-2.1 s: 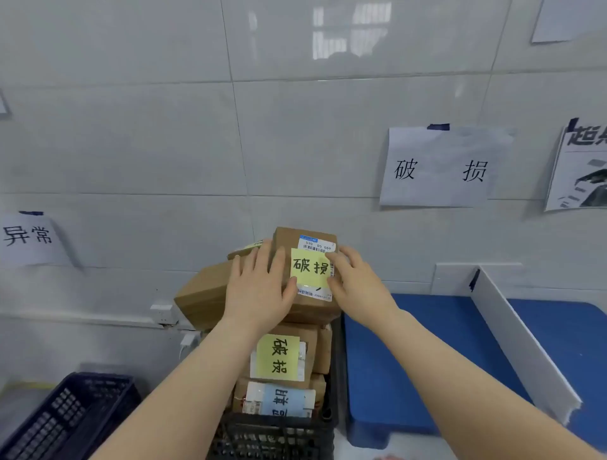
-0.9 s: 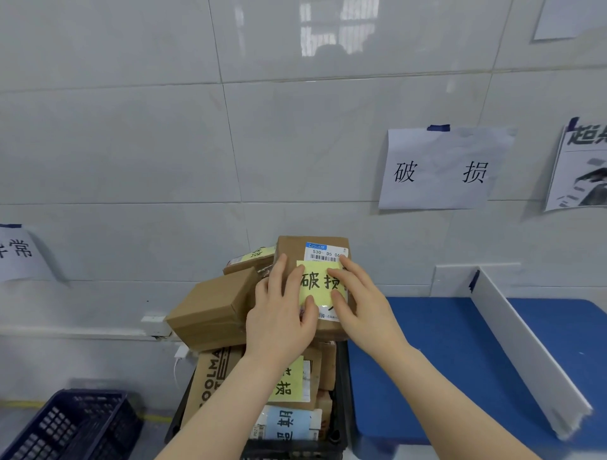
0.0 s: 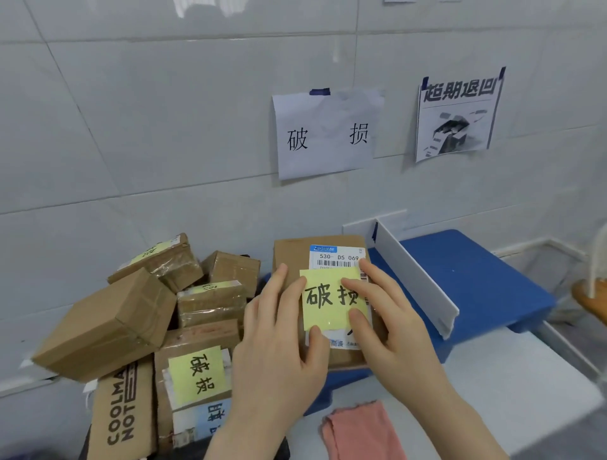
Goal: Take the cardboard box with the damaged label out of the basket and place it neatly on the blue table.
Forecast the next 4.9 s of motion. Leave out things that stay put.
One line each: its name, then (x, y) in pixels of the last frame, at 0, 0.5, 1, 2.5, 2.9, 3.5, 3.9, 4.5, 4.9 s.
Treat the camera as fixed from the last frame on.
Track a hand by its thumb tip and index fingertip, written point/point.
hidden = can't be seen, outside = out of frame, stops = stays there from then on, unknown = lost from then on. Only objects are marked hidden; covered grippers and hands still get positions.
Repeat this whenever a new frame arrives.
larger cardboard box with yellow damaged (破损) label: (322, 302) (446, 294) (465, 285) (359, 289) (360, 274) (366, 265) (371, 255) stops
left hand: (320, 329)/(312, 277) (505, 313)/(485, 269) (525, 292)/(503, 258) (362, 272)/(353, 259) (360, 257)/(351, 245) (365, 247)/(354, 237) (363, 242)/(348, 230) (347, 295)/(333, 282) (313, 334)/(318, 315)
right hand: (355, 311)/(343, 281) (542, 299)/(515, 268) (554, 280)/(534, 256) (378, 268)/(365, 257) (376, 257)/(365, 250) (414, 223)/(403, 215) (404, 228)/(392, 222) (386, 277)/(380, 264) (350, 332)/(336, 314)

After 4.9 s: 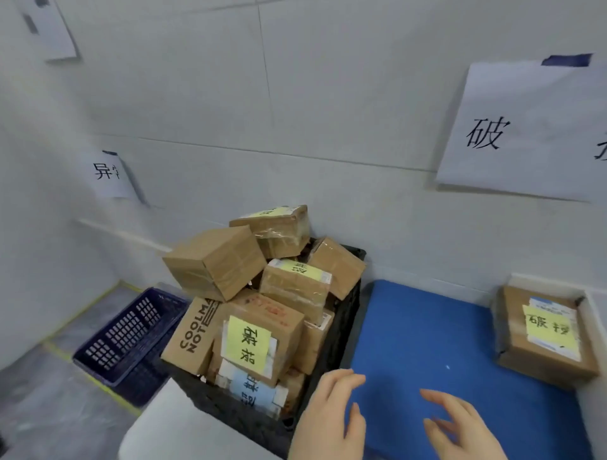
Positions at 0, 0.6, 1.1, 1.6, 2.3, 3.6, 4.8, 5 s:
small cardboard box with yellow damaged (破损) label: (260, 339) (260, 339) (264, 344) (278, 362) (277, 366) (305, 372) (262, 336) (260, 334)
plain cardboard box with yellow expired (超期) label: (215, 263) (215, 263) (215, 263) (215, 263) (167, 359) (212, 328) (202, 317) (199, 315)
left hand: (359, 396)/(375, 381) (198, 332)/(212, 307) (227, 362)/(235, 326) (237, 382)/(248, 354) (197, 364)/(208, 337) (206, 329)/(191, 305) (210, 340)/(222, 297) (214, 342)/(221, 294)
right hand: (420, 426)/(408, 393) (262, 377)/(269, 345) (261, 380)/(270, 350) (293, 364)/(287, 340) (290, 362)/(283, 336) (320, 368)/(329, 358) (263, 330)/(289, 294) (262, 337)/(287, 295)

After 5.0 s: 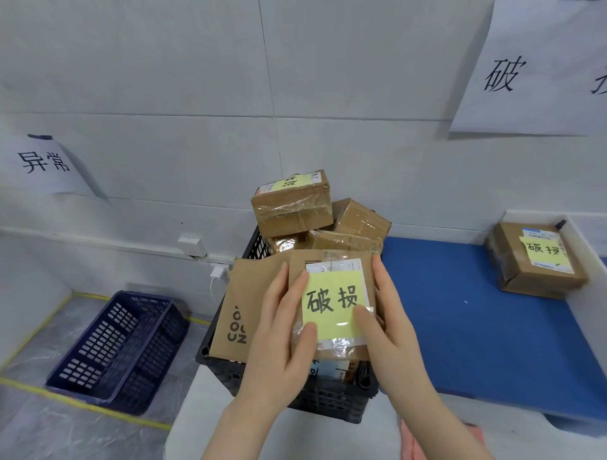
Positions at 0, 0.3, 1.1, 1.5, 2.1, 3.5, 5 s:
small cardboard box with yellow damaged (破损) label: (334, 304) (333, 301) (347, 301) (348, 302) (349, 301) (387, 322) (446, 337)
plain cardboard box with yellow expired (超期) label: (264, 299) (262, 299) (266, 328) (267, 329) (277, 342) (319, 338) (356, 344)
left hand: (312, 320)/(309, 269) (317, 315)/(311, 269) (324, 316)/(325, 276) (326, 316)/(326, 276) (260, 331)/(248, 300) (270, 335)/(279, 305) (317, 309)/(338, 301)
right hand: (355, 304)/(373, 257) (356, 302)/(356, 269) (360, 311)/(360, 278) (357, 316)/(363, 279) (365, 313)/(365, 279) (400, 333)/(399, 309) (471, 367)/(477, 338)

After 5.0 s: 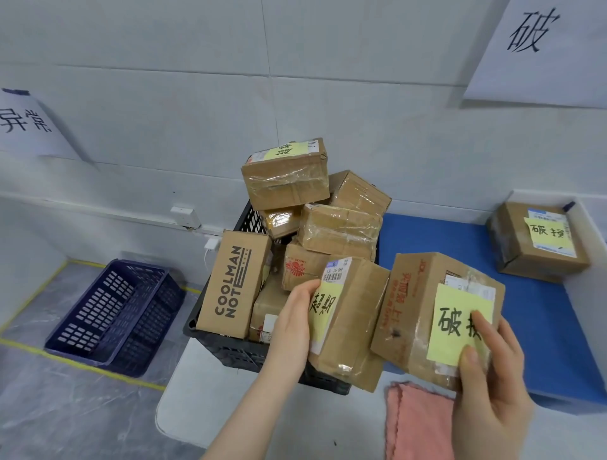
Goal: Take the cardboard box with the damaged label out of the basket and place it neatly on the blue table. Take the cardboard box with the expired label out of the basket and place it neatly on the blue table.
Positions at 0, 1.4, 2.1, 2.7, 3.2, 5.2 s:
small cardboard box with yellow damaged (破损) label: (441, 320) (351, 321) (398, 313) (492, 328) (467, 298) (475, 228)
plain cardboard box with yellow expired (超期) label: (347, 321) (273, 311) (262, 302) stops
left hand: (308, 286)/(330, 279) (249, 322)/(238, 277) (377, 338)/(376, 287) (498, 348)/(504, 315) (469, 309)/(471, 289) (323, 369)/(348, 341)
right hand: (465, 351)/(474, 323) (366, 345)/(367, 314) (424, 344)/(421, 314) (515, 359)/(523, 328) (486, 308)/(484, 287) (431, 330)/(419, 314)

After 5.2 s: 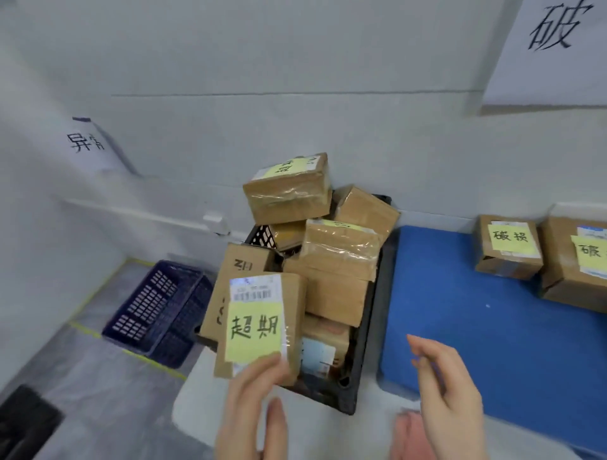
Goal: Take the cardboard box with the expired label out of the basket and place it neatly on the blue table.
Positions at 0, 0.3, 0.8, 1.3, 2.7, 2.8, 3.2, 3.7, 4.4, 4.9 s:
plain cardboard box with yellow expired (超期) label: (260, 325) (278, 324) (286, 325) (347, 347) outside outside outside outside outside outside
left hand: (284, 394)/(309, 368) (213, 332)/(215, 291) (237, 338)/(241, 291) (298, 380)/(308, 317) outside outside outside outside outside outside
right hand: (423, 361)/(403, 344) (263, 358)/(259, 322) (260, 342)/(262, 309) (346, 389)/(338, 346) outside outside outside outside outside outside

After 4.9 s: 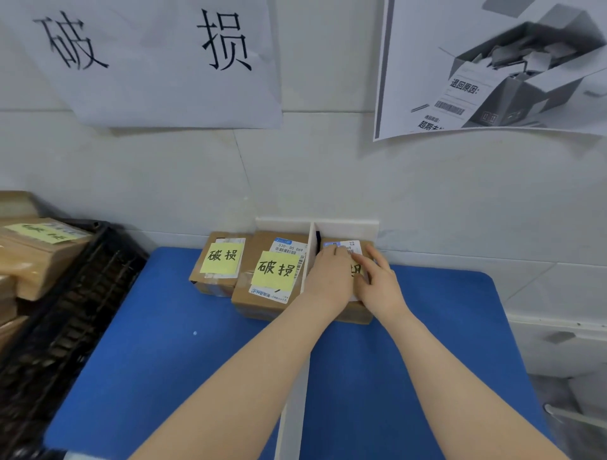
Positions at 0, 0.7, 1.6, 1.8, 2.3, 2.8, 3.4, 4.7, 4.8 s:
plain cardboard box with yellow expired (超期) label: (345, 281) (316, 280) stops
left hand: (339, 269)/(342, 247) (140, 348)/(146, 317) outside outside outside outside outside outside outside
right hand: (361, 276)/(352, 255) (269, 296)/(268, 253) outside outside outside outside outside outside outside

